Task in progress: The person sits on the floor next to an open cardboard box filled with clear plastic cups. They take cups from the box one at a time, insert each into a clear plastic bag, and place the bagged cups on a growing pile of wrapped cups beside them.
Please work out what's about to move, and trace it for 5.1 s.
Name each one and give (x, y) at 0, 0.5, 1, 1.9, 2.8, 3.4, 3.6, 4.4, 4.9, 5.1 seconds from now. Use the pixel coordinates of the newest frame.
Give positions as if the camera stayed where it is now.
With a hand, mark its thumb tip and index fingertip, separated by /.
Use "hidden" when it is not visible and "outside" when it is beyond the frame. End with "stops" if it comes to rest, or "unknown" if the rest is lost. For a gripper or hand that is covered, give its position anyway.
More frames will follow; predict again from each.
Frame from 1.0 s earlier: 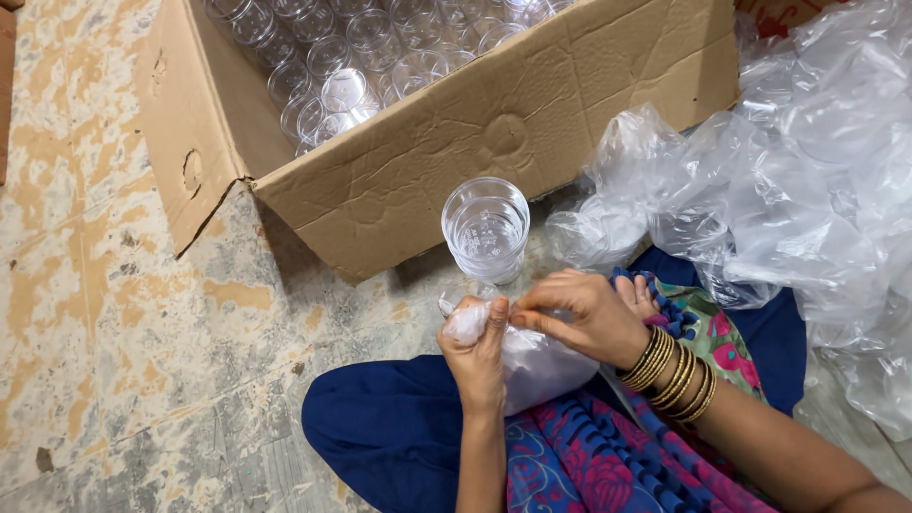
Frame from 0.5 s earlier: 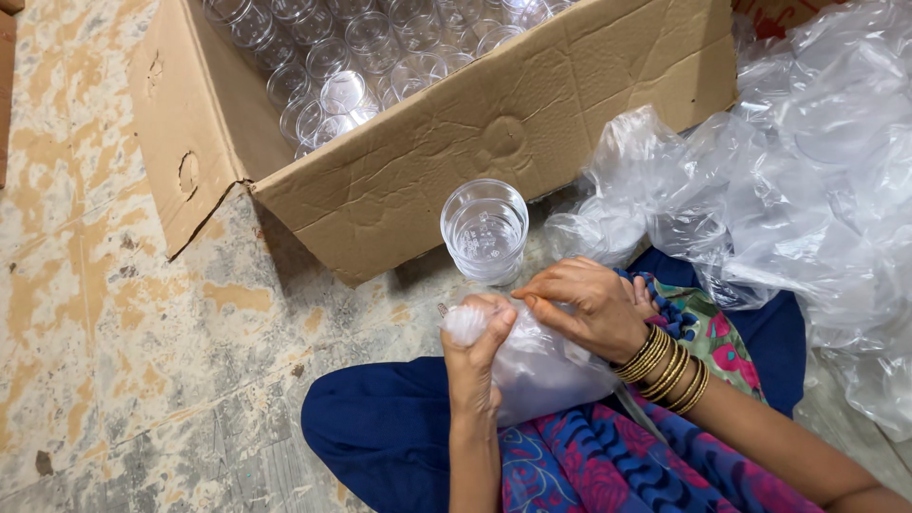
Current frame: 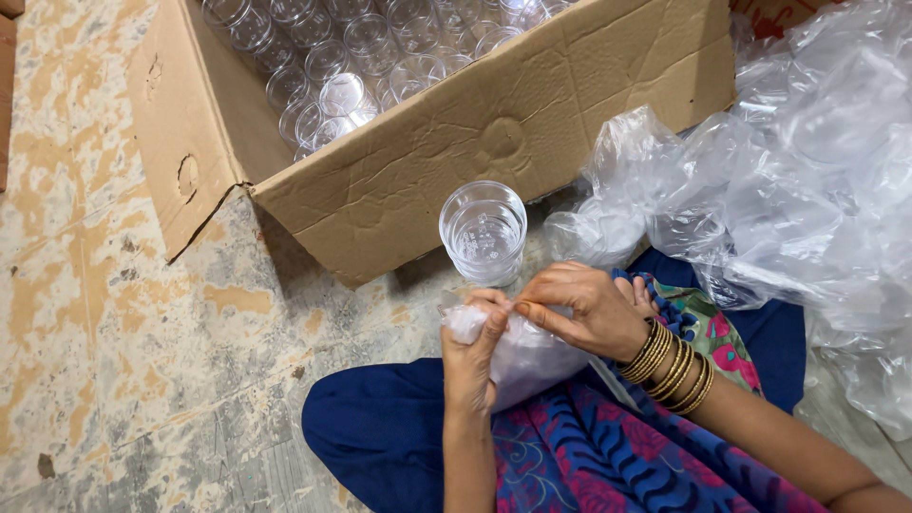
bunch of clear plastic bags: (519, 353) (484, 352) (366, 296) (496, 351) (501, 326) (506, 332) (504, 332) (368, 302) (488, 318) (487, 318)
clear plastic cup: (483, 228) (483, 228) (458, 198) (714, 194) hidden hidden hidden hidden hidden hidden
clear plastic cup: hidden hidden hidden (472, 237) (472, 237) (472, 237) (472, 237) (470, 226) (540, 337) (553, 332)
clear plastic bag: hidden (544, 307) (487, 255) (717, 189) hidden hidden hidden hidden hidden hidden
clear plastic bag: hidden hidden hidden hidden (512, 394) (501, 395) (513, 359) (498, 285) (548, 333) (576, 317)
left hand: (502, 310)/(499, 321) (505, 338)/(494, 327) (473, 206)/(414, 179) (452, 273)/(475, 292) (486, 276)/(479, 307) (512, 298)/(504, 295) (507, 306)/(505, 298) (477, 222)/(434, 213) (475, 259)/(480, 256) (484, 271)/(491, 276)
right hand: (526, 313)/(522, 305) (599, 243)/(571, 225) (515, 230)/(502, 206) (811, 180)/(799, 182) (540, 317)/(534, 293) (550, 287)/(543, 283) (561, 265)/(549, 272) (518, 249)/(506, 224) (538, 277)/(527, 284) (619, 247)/(632, 264)

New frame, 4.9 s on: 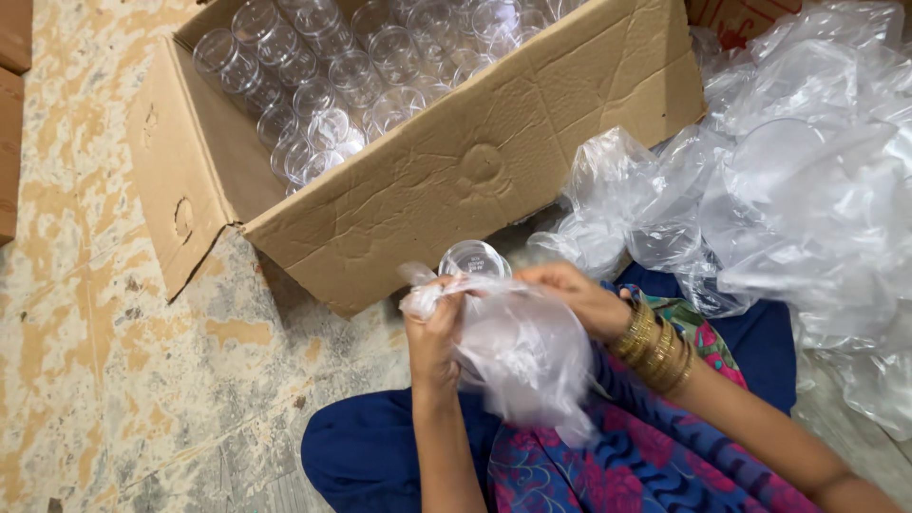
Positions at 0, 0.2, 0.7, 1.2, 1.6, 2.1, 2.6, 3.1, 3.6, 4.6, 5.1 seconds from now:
bunch of clear plastic bags: (477, 339) (477, 339) (503, 317) (514, 352) (522, 369) (531, 374) (528, 373) (529, 374) (531, 404) (484, 347) (532, 361)
clear plastic cup: (527, 356) (537, 352) (724, 97) (718, 68) (718, 68) (718, 68) (718, 68) (718, 68) hidden hidden hidden
clear plastic cup: (473, 271) (473, 271) (473, 271) (473, 271) (473, 271) (473, 271) (473, 271) (473, 271) (473, 271) (504, 338) (646, 211)
clear plastic bag: (530, 353) (548, 339) (711, 107) (705, 91) stops
clear plastic bag: hidden hidden hidden hidden hidden hidden hidden hidden (538, 302) (508, 334) (654, 205)
left hand: (461, 282)/(466, 279) (471, 293)/(479, 297) (469, 315)/(463, 292) (481, 325)/(479, 292) (453, 318)/(475, 315) (482, 312)/(477, 305) (472, 316)/(483, 299) (487, 311)/(485, 309) (502, 345)/(500, 327) (457, 293)/(455, 294) (486, 313)/(479, 293)
right hand: (522, 296)/(512, 304) (598, 263)/(611, 279) (739, 124)/(742, 111) (515, 301)/(516, 295) (502, 313)/(503, 306) (510, 303)/(506, 293) (515, 295)/(508, 290) (513, 299)/(511, 298) (565, 258)/(562, 258) (512, 296)/(496, 283) (736, 170)/(730, 180)

